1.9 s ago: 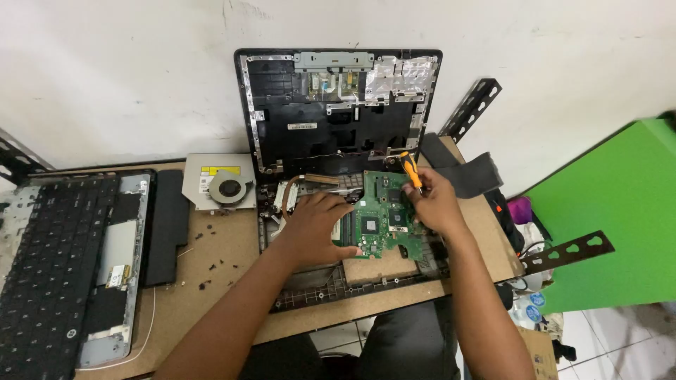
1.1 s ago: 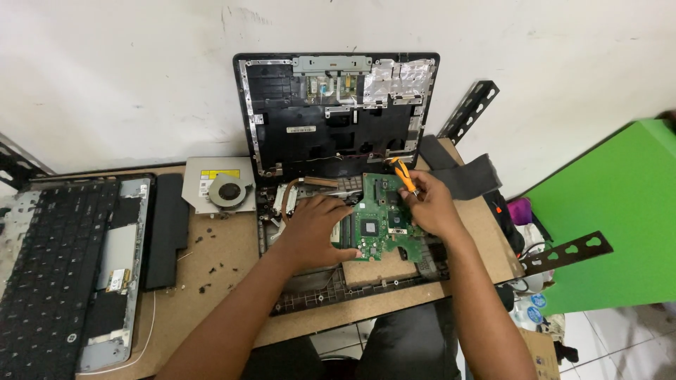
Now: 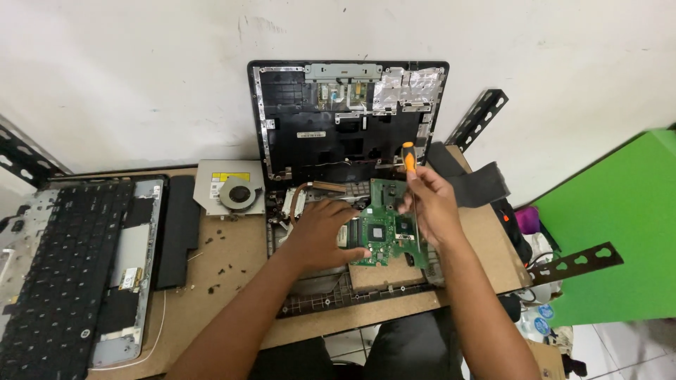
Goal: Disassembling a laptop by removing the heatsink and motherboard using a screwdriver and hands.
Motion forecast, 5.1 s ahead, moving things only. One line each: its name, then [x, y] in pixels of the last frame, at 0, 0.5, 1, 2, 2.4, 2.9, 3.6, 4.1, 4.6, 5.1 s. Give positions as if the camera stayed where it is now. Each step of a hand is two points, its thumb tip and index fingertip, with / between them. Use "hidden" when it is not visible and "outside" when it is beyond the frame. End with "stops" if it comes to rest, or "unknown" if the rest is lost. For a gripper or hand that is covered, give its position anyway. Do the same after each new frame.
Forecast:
orange-handled screwdriver: [412, 176] [418, 173] [411, 181] [383, 218] [376, 221] [412, 225] [428, 227] [439, 216] [453, 194] [446, 196]
green laptop motherboard: [389, 225] [385, 225] [381, 227] [374, 232] [375, 231] [382, 227] [385, 226] stops
left hand: [368, 252]/[360, 212] [352, 224]/[355, 214] [338, 213]/[349, 210] [326, 202]/[336, 202] [334, 212]/[337, 207] [333, 227]/[336, 217] [350, 239]/[352, 215] [361, 266]/[367, 212] [361, 270]/[365, 220] [359, 272]/[364, 227]
right hand: [410, 175]/[405, 173] [415, 173]/[410, 166] [402, 186]/[403, 178] [367, 234]/[369, 220] [362, 236]/[361, 222] [398, 246]/[397, 226] [415, 241]/[416, 224] [430, 221]/[436, 218] [446, 198]/[448, 200] [438, 202]/[441, 198]

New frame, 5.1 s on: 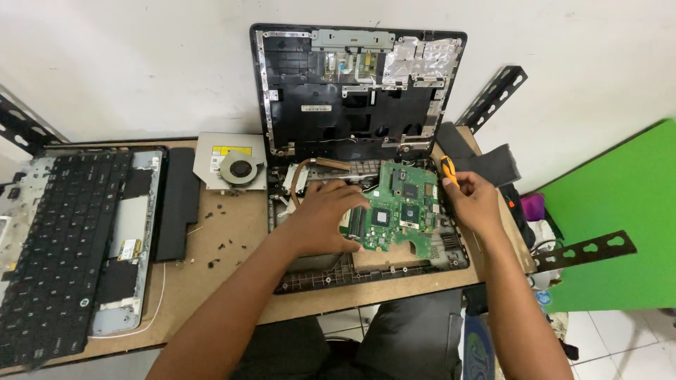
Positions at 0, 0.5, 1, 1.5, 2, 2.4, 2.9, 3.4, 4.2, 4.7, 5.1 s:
copper and metal heatsink: [304, 165] [304, 165] [309, 165] [308, 167] [308, 167] [309, 157] [318, 172] [330, 179] [338, 179] stops
dark grey cloth: [491, 167] [491, 167] [491, 167] [491, 167] [491, 167] [491, 167] [472, 166] [468, 169] [457, 155] [373, 193] [371, 193]
left hand: [362, 253]/[368, 208] [356, 202]/[351, 182] [309, 165]/[307, 159] [315, 183]/[304, 166] [306, 179]/[302, 168] [319, 170]/[305, 167] [323, 167]/[336, 148] [330, 175]/[345, 161] [334, 178]/[347, 163] stops
right hand: [445, 185]/[449, 181] [441, 192]/[449, 179] [440, 189]/[450, 176] [432, 180]/[443, 168] [388, 176]/[392, 161] [490, 139]/[511, 126] [457, 169]/[465, 158] [457, 180]/[465, 167] [443, 163]/[455, 142] [361, 196]/[362, 178] [354, 193]/[360, 181]

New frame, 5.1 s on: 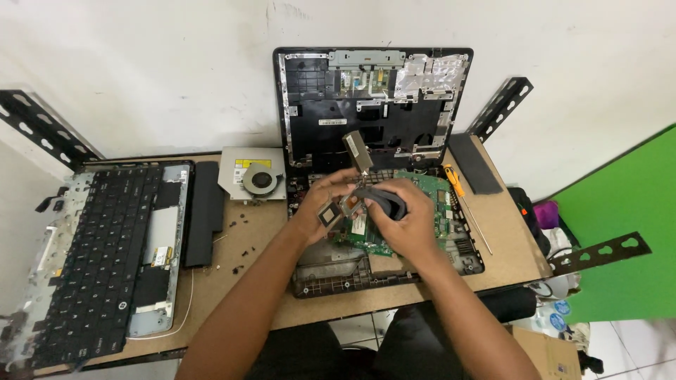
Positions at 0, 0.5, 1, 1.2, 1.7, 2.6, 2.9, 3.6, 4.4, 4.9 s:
dark grey cloth: [384, 201] [371, 210] [380, 202] [382, 202] [385, 204] [377, 200] [366, 208] [365, 215] [385, 209] [387, 214]
right hand: [369, 201]/[374, 190] [358, 210]/[354, 203] [367, 203]/[368, 192] [369, 198]/[372, 187] [371, 206]/[377, 193] [370, 196]/[376, 190] [358, 205]/[365, 198] [356, 210]/[362, 203] [384, 199]/[393, 195] [386, 209]/[397, 206]

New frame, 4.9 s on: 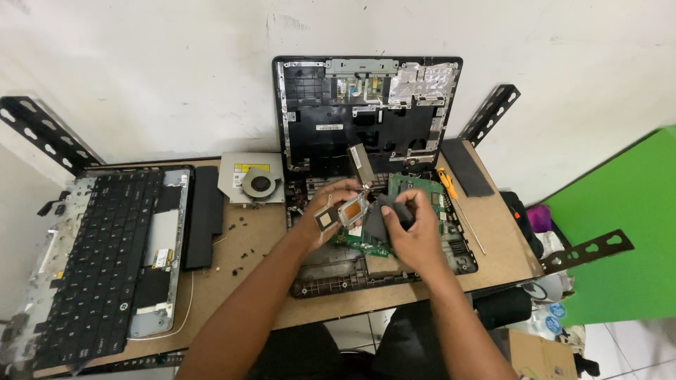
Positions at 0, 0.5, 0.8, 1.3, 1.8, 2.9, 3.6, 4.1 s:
dark grey cloth: [384, 215] [361, 232] [370, 219] [368, 216] [378, 229] [373, 210] [357, 234] [385, 215]
right hand: [383, 211]/[394, 207] [358, 232]/[345, 220] [370, 217]/[363, 206] [372, 211]/[361, 199] [372, 234]/[361, 222] [371, 208]/[371, 199] [356, 238]/[351, 224] [386, 214]/[380, 196]

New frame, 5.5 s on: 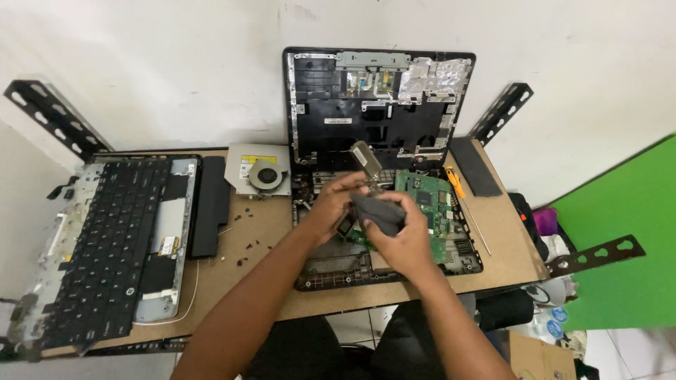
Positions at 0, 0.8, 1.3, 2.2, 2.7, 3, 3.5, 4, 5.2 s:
dark grey cloth: [378, 212] [398, 196] [391, 195] [391, 197] [381, 201] [379, 200] [375, 204] stops
left hand: [369, 191]/[369, 174] [375, 191]/[376, 173] [369, 187]/[369, 169] [369, 190]/[372, 173] [363, 187]/[365, 170] [360, 184]/[361, 168] [361, 184]/[362, 166] [364, 188]/[364, 167] [357, 181]/[362, 168]
right hand: [367, 222]/[377, 200] [390, 197]/[405, 196] [386, 191]/[398, 193] [377, 192]/[392, 197] [372, 200]/[384, 204] [369, 200]/[381, 204] [363, 204]/[377, 206] [364, 205]/[379, 206] [354, 210]/[371, 209]

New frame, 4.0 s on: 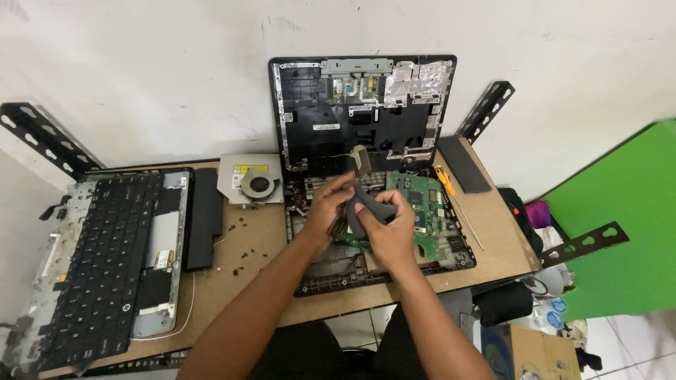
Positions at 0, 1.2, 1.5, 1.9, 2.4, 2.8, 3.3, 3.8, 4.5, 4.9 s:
copper and metal heatsink: [358, 179] [353, 181] [354, 188] [355, 189] [356, 191] stops
dark grey cloth: [368, 207] [365, 210] [381, 199] [387, 203] [377, 207] [382, 210] [407, 214] [409, 213] [402, 219] [397, 214]
left hand: [356, 192]/[355, 171] [349, 185]/[354, 173] [352, 182]/[358, 171] [350, 184]/[358, 175] [355, 187]/[362, 178] [357, 189]/[365, 180] [351, 191]/[362, 180] [353, 191]/[363, 179] stops
right hand: [357, 208]/[372, 209] [347, 214]/[364, 212] [370, 199]/[387, 200] [375, 202]/[399, 209] [375, 206]/[381, 212] [374, 215]/[402, 187] [398, 217]/[406, 199] [398, 219]/[400, 195] [394, 217]/[393, 210] [396, 211]/[392, 200]

